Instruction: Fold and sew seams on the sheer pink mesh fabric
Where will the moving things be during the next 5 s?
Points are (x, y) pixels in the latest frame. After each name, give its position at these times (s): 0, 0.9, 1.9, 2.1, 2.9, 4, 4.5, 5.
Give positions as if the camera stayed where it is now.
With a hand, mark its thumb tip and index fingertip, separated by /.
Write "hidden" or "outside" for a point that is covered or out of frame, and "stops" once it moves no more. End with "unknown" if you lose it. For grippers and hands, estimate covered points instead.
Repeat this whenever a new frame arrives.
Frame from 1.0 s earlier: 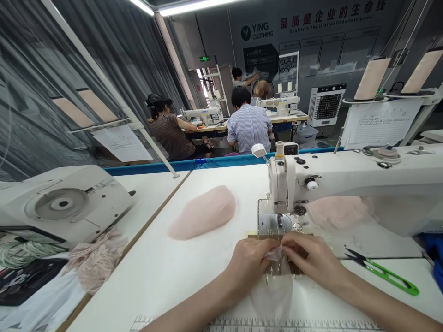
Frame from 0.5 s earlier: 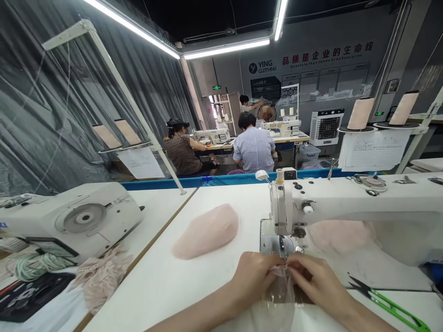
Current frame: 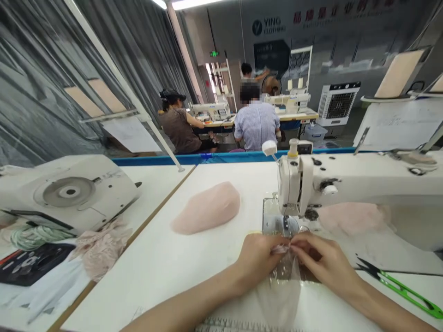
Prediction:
sheer pink mesh piece: (280, 279) (286, 277) (286, 281) (286, 281) (287, 282) (289, 287) (282, 283) (277, 287)
left hand: (278, 249)/(291, 249) (286, 246)/(291, 242) (287, 249)/(288, 249) (287, 248)/(288, 249) (289, 250)/(289, 248) (293, 254)/(293, 245) (296, 291)/(295, 285) (286, 260)/(284, 240)
right hand: (297, 247)/(290, 247) (300, 251)/(294, 245) (300, 251)/(294, 243) (301, 252)/(296, 248) (302, 255)/(294, 252) (308, 262)/(299, 264) (308, 280)/(301, 289) (293, 253)/(293, 259)

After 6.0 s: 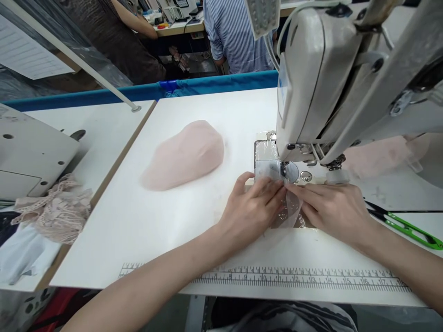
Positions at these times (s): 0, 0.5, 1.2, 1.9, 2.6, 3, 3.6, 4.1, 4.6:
sheer pink mesh piece: (282, 210) (283, 211) (282, 210) (283, 211) (285, 208) (286, 206) (291, 183) (290, 186) (287, 194)
left hand: (283, 201)/(288, 190) (287, 199)/(290, 184) (288, 200)/(291, 184) (288, 199)/(290, 183) (289, 197)/(290, 181) (286, 197)/(285, 191) (270, 181)/(280, 186) (290, 189)/(267, 206) (287, 219)/(294, 209)
right hand: (305, 194)/(290, 187) (309, 193)/(292, 182) (309, 192)/(292, 182) (309, 193)/(293, 181) (311, 193)/(294, 180) (307, 192)/(291, 184) (311, 191)/(305, 189) (308, 185)/(300, 186) (305, 205)/(298, 210)

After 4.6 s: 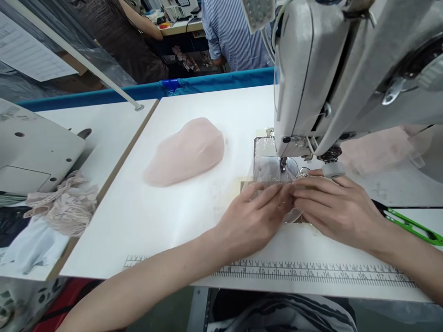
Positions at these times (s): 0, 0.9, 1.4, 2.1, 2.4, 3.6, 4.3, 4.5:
sheer pink mesh piece: (285, 189) (280, 180) (278, 176) (277, 170) (278, 170) (280, 170) (277, 191) (277, 194)
left hand: (285, 213)/(292, 204) (277, 193)/(287, 180) (278, 202)/(287, 186) (276, 194)/(282, 181) (276, 190)/(281, 178) (277, 184)/(281, 172) (271, 182)/(280, 174) (270, 185)/(281, 177)
right hand: (303, 200)/(296, 205) (303, 182)/(293, 184) (297, 189)/(290, 188) (299, 187)/(289, 185) (300, 184)/(288, 181) (304, 180)/(288, 178) (301, 198)/(277, 194) (299, 201)/(279, 194)

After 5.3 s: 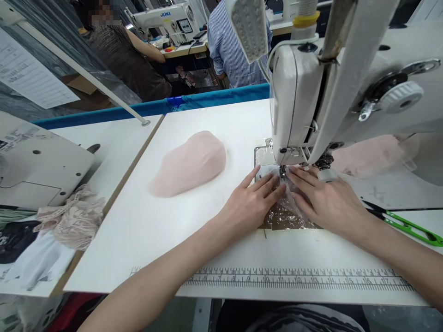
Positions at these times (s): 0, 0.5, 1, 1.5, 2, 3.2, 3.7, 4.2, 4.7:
sheer pink mesh piece: (286, 192) (286, 191) (286, 191) (284, 192) (284, 190) (282, 183) (282, 175) (279, 174) (291, 212)
left hand: (269, 198)/(284, 186) (270, 197)/(286, 187) (266, 195)/(283, 184) (279, 203)/(284, 192) (280, 202)/(284, 192) (282, 197)/(281, 181) (281, 189)/(278, 171) (279, 187)/(275, 168) (281, 202)/(283, 209)
right hand: (296, 191)/(290, 172) (296, 191)/(291, 172) (292, 209)/(290, 192) (301, 203)/(291, 204) (301, 203)/(289, 204) (295, 202)/(286, 195) (291, 196)/(287, 187) (299, 191)/(294, 177) (314, 213)/(320, 211)

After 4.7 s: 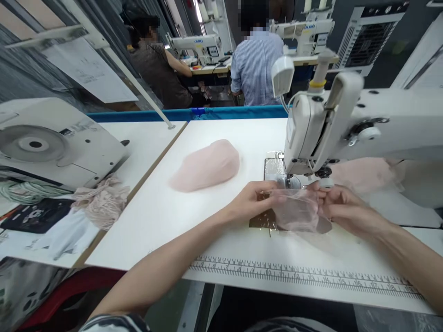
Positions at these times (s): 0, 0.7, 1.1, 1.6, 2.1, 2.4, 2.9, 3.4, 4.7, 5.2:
sheer pink mesh piece: (296, 208) (310, 272) (274, 278) (190, 162) (211, 166) stops
sheer pink mesh piece: hidden hidden hidden hidden hidden hidden hidden hidden (337, 302) (252, 310)
left hand: (288, 200)/(288, 207) outside (255, 265)/(260, 255) (174, 125)/(186, 131) (205, 140)/(207, 137) (214, 174)/(209, 147) (204, 177)/(199, 155) (206, 181)/(193, 151) (341, 320)/(308, 287) (279, 292)/(263, 307)
right hand: (314, 212)/(319, 211) (310, 212)/(293, 220) (285, 251)/(284, 266) (215, 154)/(202, 122) (231, 157)/(226, 140) (231, 161)/(226, 143) (215, 140)/(214, 142) (251, 211)/(242, 198) (315, 260)/(340, 278) unknown

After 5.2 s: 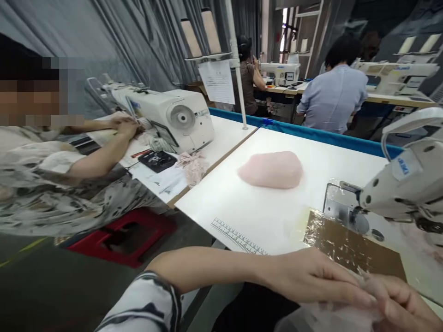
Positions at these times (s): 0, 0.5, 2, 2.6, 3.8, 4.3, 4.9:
sheer pink mesh piece: (332, 314) (322, 295) (373, 295) (353, 272) (344, 265) (350, 271) (355, 264)
left hand: (373, 313)/(345, 318) (360, 264)/(333, 276) (393, 249)/(361, 245) (355, 234)/(350, 236) (353, 246)/(347, 238) (343, 237)/(354, 240) (345, 230)/(348, 233)

